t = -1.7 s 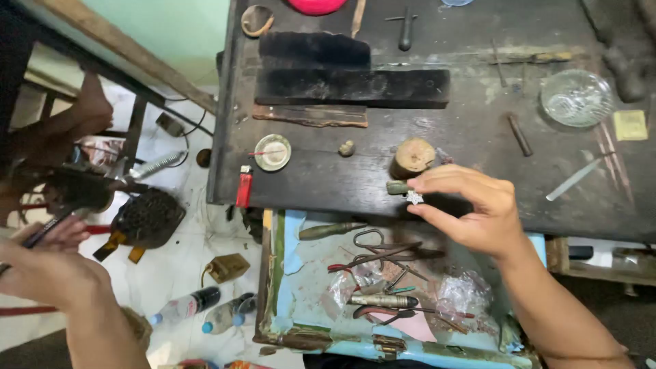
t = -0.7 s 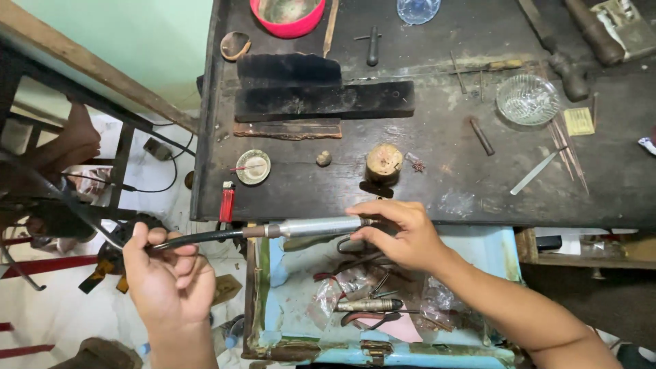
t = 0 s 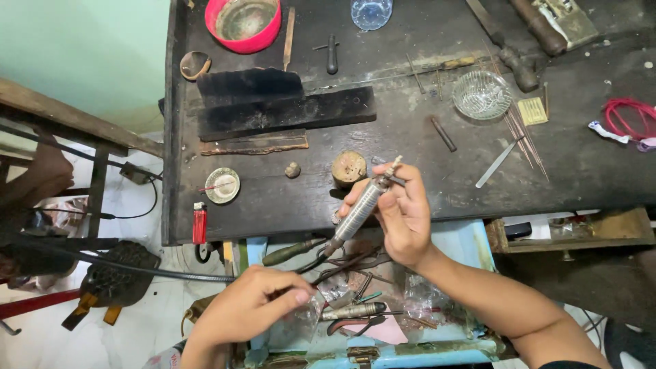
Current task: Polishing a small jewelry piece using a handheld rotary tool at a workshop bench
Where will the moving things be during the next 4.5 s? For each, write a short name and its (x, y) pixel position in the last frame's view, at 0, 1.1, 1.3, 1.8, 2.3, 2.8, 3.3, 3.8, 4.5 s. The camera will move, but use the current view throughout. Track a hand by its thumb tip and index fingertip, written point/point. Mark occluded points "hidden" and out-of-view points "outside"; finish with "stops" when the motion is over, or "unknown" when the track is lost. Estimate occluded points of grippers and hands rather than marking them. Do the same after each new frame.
silver rotary handpiece with black flexible shaft: (359, 212) (331, 217) (331, 217) (331, 215) (330, 217) (332, 217) (337, 219) (338, 223) (332, 222)
small polishing bit: (396, 164) (365, 182) (365, 182) (365, 179) (363, 178) (365, 179) (370, 180) (371, 184) (369, 186)
left hand: (308, 292)/(312, 303) (320, 242)/(322, 224) (323, 240)/(323, 223) (324, 238)/(325, 222) (320, 241)/(322, 224) (318, 245)/(321, 222) (320, 247)/(323, 224) (324, 251)/(326, 228) (314, 249)/(312, 218)
right hand: (386, 196)/(377, 176) (349, 211)/(350, 193) (347, 210)/(350, 191) (347, 208)/(355, 197) (346, 210)/(359, 201) (350, 206)/(360, 195) (357, 205)/(352, 187) (358, 211)/(347, 181) (356, 210)/(357, 192)

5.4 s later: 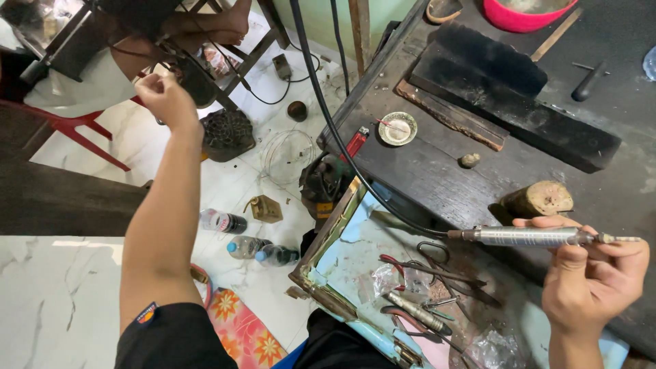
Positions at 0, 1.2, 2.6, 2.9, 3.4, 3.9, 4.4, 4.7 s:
silver rotary handpiece with black flexible shaft: (525, 237) (518, 231) (553, 246) (553, 246) (550, 246) (537, 251) (549, 245) (563, 264)
small metal chuck key: hidden hidden hidden (576, 267) (580, 270) (565, 273) (565, 259) (568, 277)
small polishing bit: (621, 239) (598, 236) (585, 249) (585, 249) (582, 249) (570, 254) (585, 241) (599, 263)
left hand: (166, 81)/(160, 77) (161, 61)/(162, 65) (549, 249)/(582, 255) (544, 247)/(571, 260) (553, 254)/(579, 257) (549, 271)/(559, 258) (547, 270)/(552, 242) (556, 293)/(547, 265)
right hand: (576, 245)/(604, 256) (564, 243)/(587, 253) (552, 258)/(578, 276) (552, 257)/(574, 273) (550, 258)/(571, 271) (540, 261)/(575, 232) (576, 278)/(548, 216) (574, 281)/(547, 251)

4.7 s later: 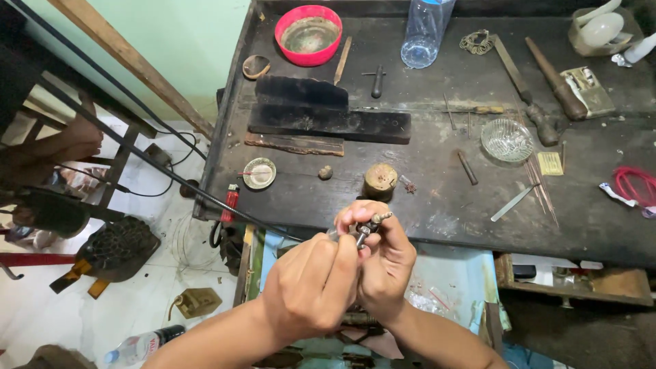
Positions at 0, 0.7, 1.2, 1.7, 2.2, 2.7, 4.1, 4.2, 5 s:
silver rotary handpiece with black flexible shaft: (363, 230) (360, 210) (360, 207) (361, 206) (360, 209) (354, 209) (374, 247) (370, 245) (341, 231)
small metal chuck key: (361, 239) (357, 220) (339, 201) (352, 215) (352, 218) (325, 202) (312, 178) stops
small polishing bit: (381, 217) (385, 198) (382, 195) (380, 196) (376, 199) (373, 199) (418, 218) (441, 209) (490, 186)
left hand: (355, 255)/(350, 237) (350, 216)/(350, 245) (343, 212)/(350, 201) (332, 221)/(349, 206) (341, 219)/(352, 209) (337, 208)/(337, 219) (367, 259)/(380, 237) (366, 257)/(374, 235) (346, 244)/(346, 211)
right hand: (369, 239)/(355, 225) (372, 214)/(367, 198) (363, 217)/(379, 214) (366, 218)/(380, 215) (363, 222)/(379, 222) (357, 220)/(370, 218) (410, 225)/(411, 233) (429, 214)/(428, 221) (491, 196)/(493, 195)

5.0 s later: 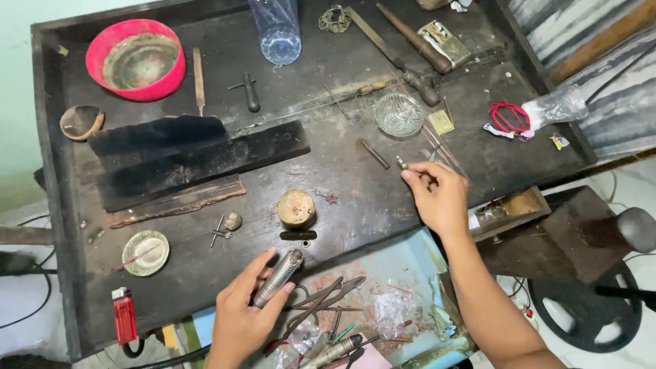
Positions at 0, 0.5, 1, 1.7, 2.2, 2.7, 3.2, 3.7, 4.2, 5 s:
right hand: (406, 174)/(407, 172) (437, 172)/(436, 160) (439, 174)/(442, 163) (453, 172)/(457, 163) (440, 175)/(447, 163) (437, 176)/(440, 167) (416, 188)/(420, 180) (418, 186)/(421, 177) (452, 175)/(459, 166) (446, 131)/(453, 116)

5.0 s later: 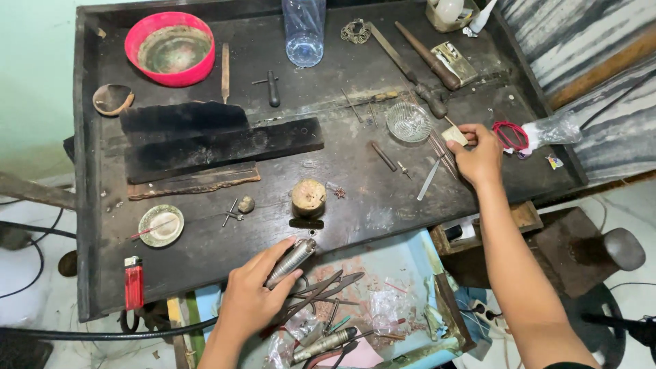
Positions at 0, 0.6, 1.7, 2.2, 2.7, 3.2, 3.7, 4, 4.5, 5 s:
silver rotary handpiece with black flexible shaft: (291, 262) (265, 255) (285, 256) (281, 255) (282, 253) (290, 258) (290, 258) (293, 257) (299, 258) (303, 258)
small yellow case of burs: (454, 136) (312, 265) (309, 277) (304, 276) (303, 276) (309, 282) (309, 279) (311, 280) (315, 278) (317, 277)
left hand: (296, 274)/(292, 242) (313, 285)/(285, 247) (315, 292)/(304, 261) (312, 289)/(300, 259) (307, 292)/(300, 261) (314, 299)/(304, 267) (316, 294)/(306, 264) (320, 293)/(310, 261) (323, 292)/(314, 261) (323, 294)/(315, 262)
right hand: (450, 144)/(458, 131) (318, 264)/(316, 248) (324, 276)/(319, 252) (328, 272)/(321, 252) (330, 273)/(324, 259) (324, 286)/(319, 268) (314, 277)/(317, 258) (318, 278)/(319, 265) (323, 273)/(324, 265) (323, 273)/(326, 267)

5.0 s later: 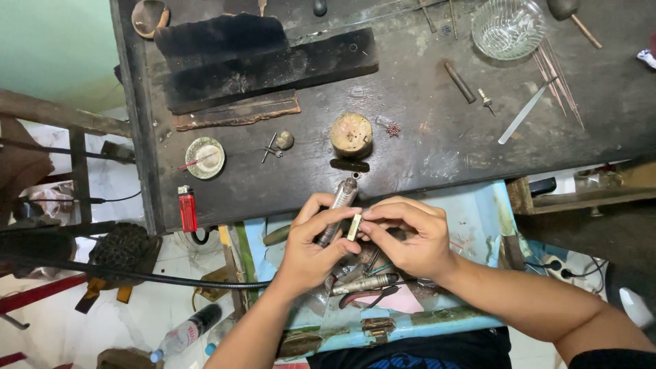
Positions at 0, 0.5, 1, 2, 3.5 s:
silver rotary handpiece with black flexible shaft: (340, 204) (341, 205) (342, 207) (342, 194) (326, 207)
left hand: (359, 245)/(355, 210) (360, 248)/(356, 211) (361, 249)/(356, 213) (331, 222)/(345, 205) (349, 248)/(341, 212)
right hand: (362, 223)/(365, 217) (361, 223)/(366, 221) (359, 221)/(362, 220) (373, 213)/(361, 218) (355, 227)/(371, 237)

